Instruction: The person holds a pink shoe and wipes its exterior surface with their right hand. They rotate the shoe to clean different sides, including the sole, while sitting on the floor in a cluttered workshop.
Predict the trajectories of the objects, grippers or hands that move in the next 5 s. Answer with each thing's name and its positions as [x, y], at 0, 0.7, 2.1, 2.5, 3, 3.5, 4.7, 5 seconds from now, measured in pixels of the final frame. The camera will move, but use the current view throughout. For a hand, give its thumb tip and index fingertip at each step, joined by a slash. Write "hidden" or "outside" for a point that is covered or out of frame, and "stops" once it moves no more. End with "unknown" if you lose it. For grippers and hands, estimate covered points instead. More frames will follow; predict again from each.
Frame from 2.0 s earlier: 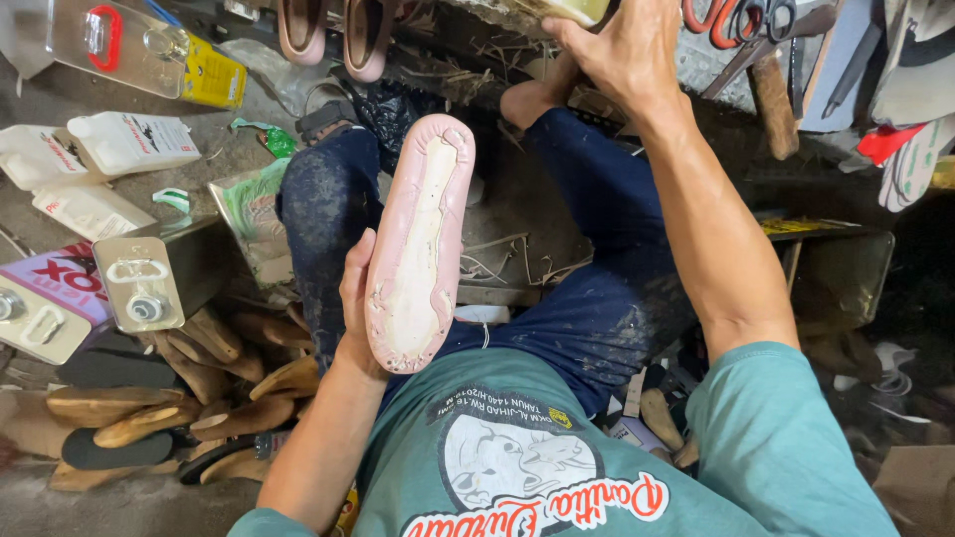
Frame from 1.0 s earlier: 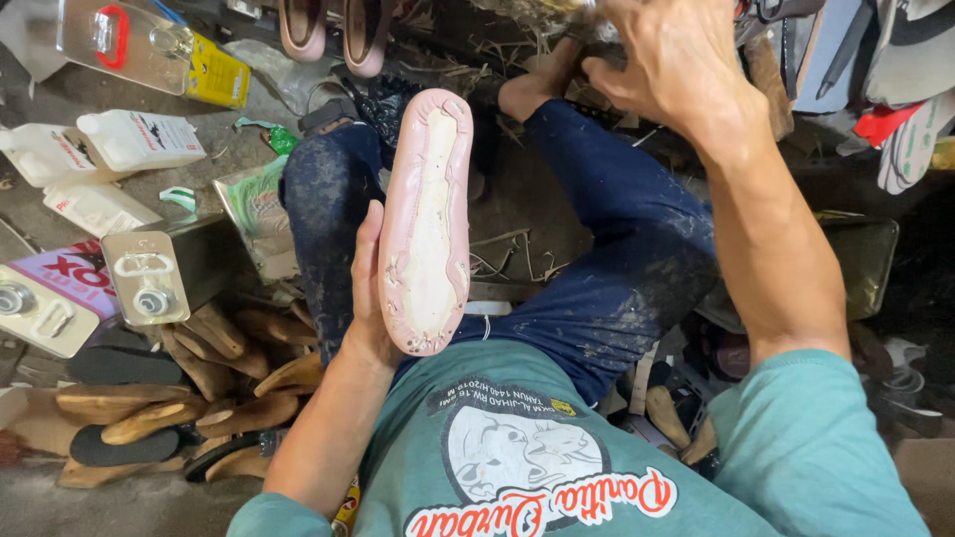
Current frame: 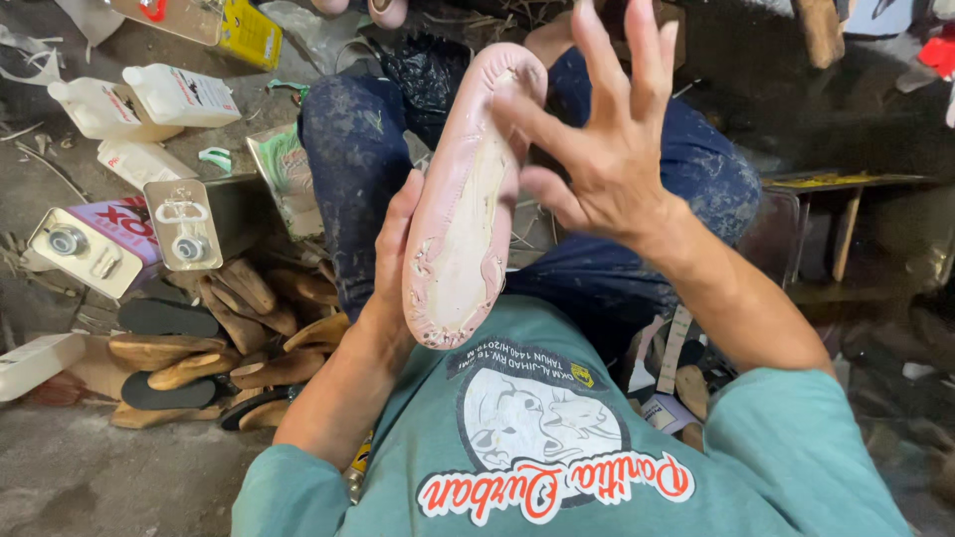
pink shoe on a last: [472, 197] [438, 165] [427, 117] [444, 140] [467, 182] [476, 187] [431, 164] [436, 162]
left hand: [414, 185]/[492, 176] [388, 156]/[483, 162] [372, 104]/[440, 88] [389, 126]/[476, 113] [417, 161]/[499, 147] [430, 166]/[517, 163] [380, 155]/[432, 142] [378, 161]/[446, 150]
right hand: [525, 208]/[490, 128] [491, 329]/[440, 272] unknown

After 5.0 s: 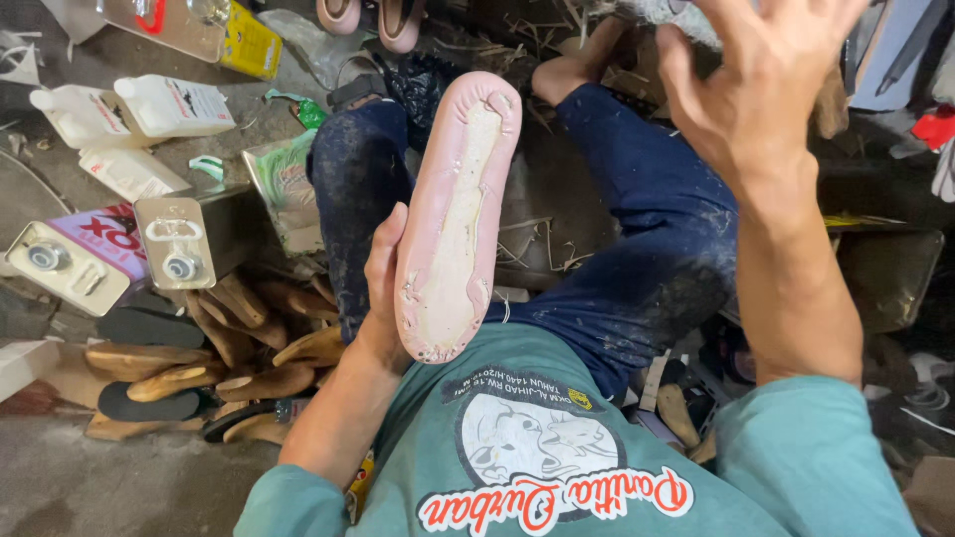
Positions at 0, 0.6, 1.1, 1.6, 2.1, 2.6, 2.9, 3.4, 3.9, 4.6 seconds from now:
pink shoe on a last: [457, 218] [492, 251] [479, 256] [471, 241] [442, 206] [447, 183] [474, 207] [469, 234] [469, 248] [514, 257]
left hand: [401, 219]/[465, 203] [441, 263]/[479, 188] [418, 256]/[487, 246] [413, 236]/[495, 218] [385, 192]/[462, 188] [390, 174]/[477, 166] [416, 198]/[500, 175] [407, 231]/[502, 212] [402, 246]/[470, 212] [467, 265]/[475, 209]
right hand: [678, 24]/outside [546, 248]/[518, 168] [586, 252]/[554, 176] [531, 316]/[497, 257] unknown

